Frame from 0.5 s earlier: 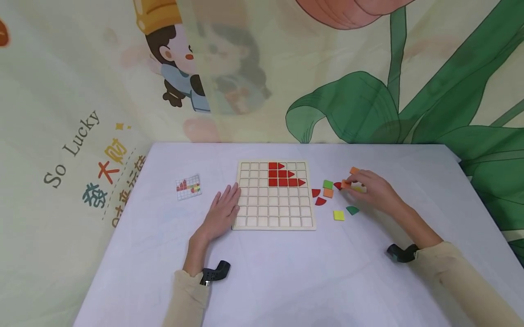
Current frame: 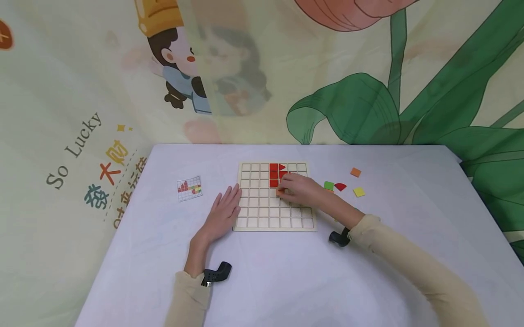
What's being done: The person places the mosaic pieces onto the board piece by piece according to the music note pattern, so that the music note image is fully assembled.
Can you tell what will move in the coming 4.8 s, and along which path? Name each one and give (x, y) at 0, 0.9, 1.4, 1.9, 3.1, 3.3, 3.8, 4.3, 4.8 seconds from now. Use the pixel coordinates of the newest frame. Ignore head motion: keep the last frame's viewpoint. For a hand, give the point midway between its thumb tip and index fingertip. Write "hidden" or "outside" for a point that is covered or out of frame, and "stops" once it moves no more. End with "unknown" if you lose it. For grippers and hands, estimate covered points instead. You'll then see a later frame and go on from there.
light green square tile: (329, 185) (329, 185) (329, 185) (327, 179) (273, 199) stops
right hand: (279, 195) (301, 209) (337, 203) (330, 188) (273, 204) (273, 205) (322, 210) (341, 203) (327, 198)

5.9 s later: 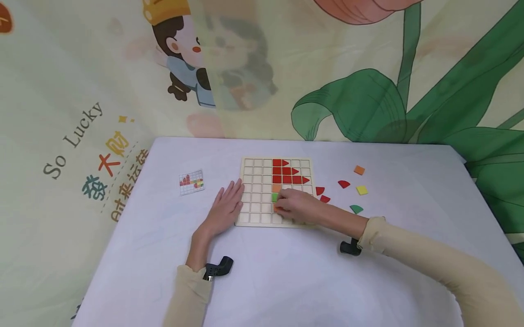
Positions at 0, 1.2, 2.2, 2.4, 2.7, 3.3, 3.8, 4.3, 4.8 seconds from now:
red quarter-circle tile: (344, 183) (343, 185) (338, 185) (307, 202) (279, 218) stops
right hand: (275, 213) (341, 190) (331, 193) (303, 208) (276, 223) (276, 224) (299, 222) (363, 197) (363, 195)

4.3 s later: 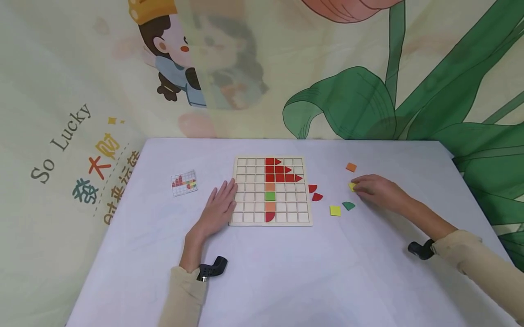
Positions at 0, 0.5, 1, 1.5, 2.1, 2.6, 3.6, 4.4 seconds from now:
yellow square tile: (353, 186) (353, 187) (276, 215) (257, 218) stops
yellow square tile: (335, 211) (335, 211) (335, 211) (335, 211) (335, 211) (335, 211) (259, 206) (257, 207)
right hand: (355, 193) (355, 191) (277, 219) (257, 223) (277, 227) (336, 219) (261, 213) (258, 216)

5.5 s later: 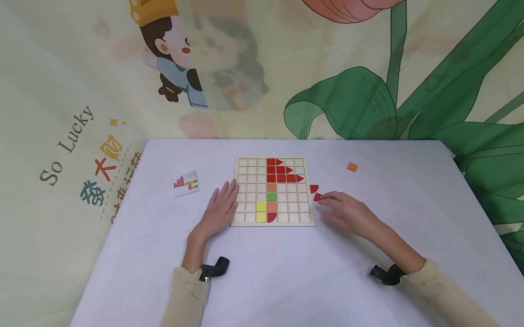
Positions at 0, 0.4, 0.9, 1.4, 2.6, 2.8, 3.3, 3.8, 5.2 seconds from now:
red quarter-circle tile: (318, 197) (317, 198) (320, 200) (321, 204) (261, 194) stops
right hand: (319, 212) (317, 206) (318, 205) (319, 209) (256, 201) (256, 203) (256, 203) (259, 204) (315, 198)

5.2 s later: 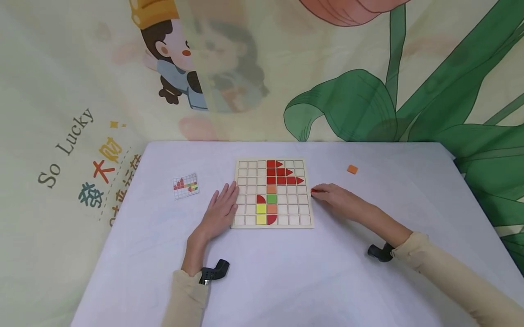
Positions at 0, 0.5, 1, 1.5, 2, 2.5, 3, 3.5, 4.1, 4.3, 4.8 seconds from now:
red quarter-circle tile: (314, 191) (316, 194) (321, 195) (309, 188) (250, 199) stops
orange square tile: (352, 169) (352, 169) (352, 169) (352, 169) (352, 169) (352, 169) (352, 169) (352, 169) (352, 168) (352, 169) (331, 172)
right hand: (314, 200) (317, 199) (320, 199) (306, 193) (249, 204) (250, 206) (280, 230) (325, 235) (352, 186) (352, 175) (327, 178)

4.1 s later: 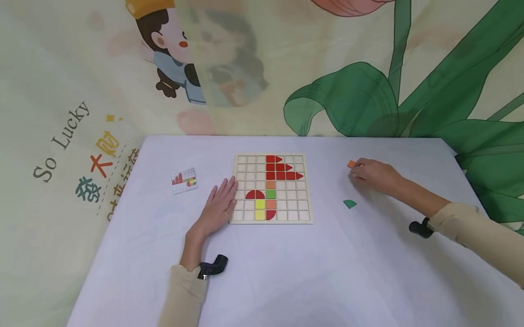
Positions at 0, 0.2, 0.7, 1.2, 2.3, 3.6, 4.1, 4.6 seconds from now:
orange square tile: (352, 164) (352, 165) (330, 168) (252, 202) stops
right hand: (352, 182) (352, 171) (327, 174) (251, 208) (311, 226) (345, 200) (336, 199) unknown

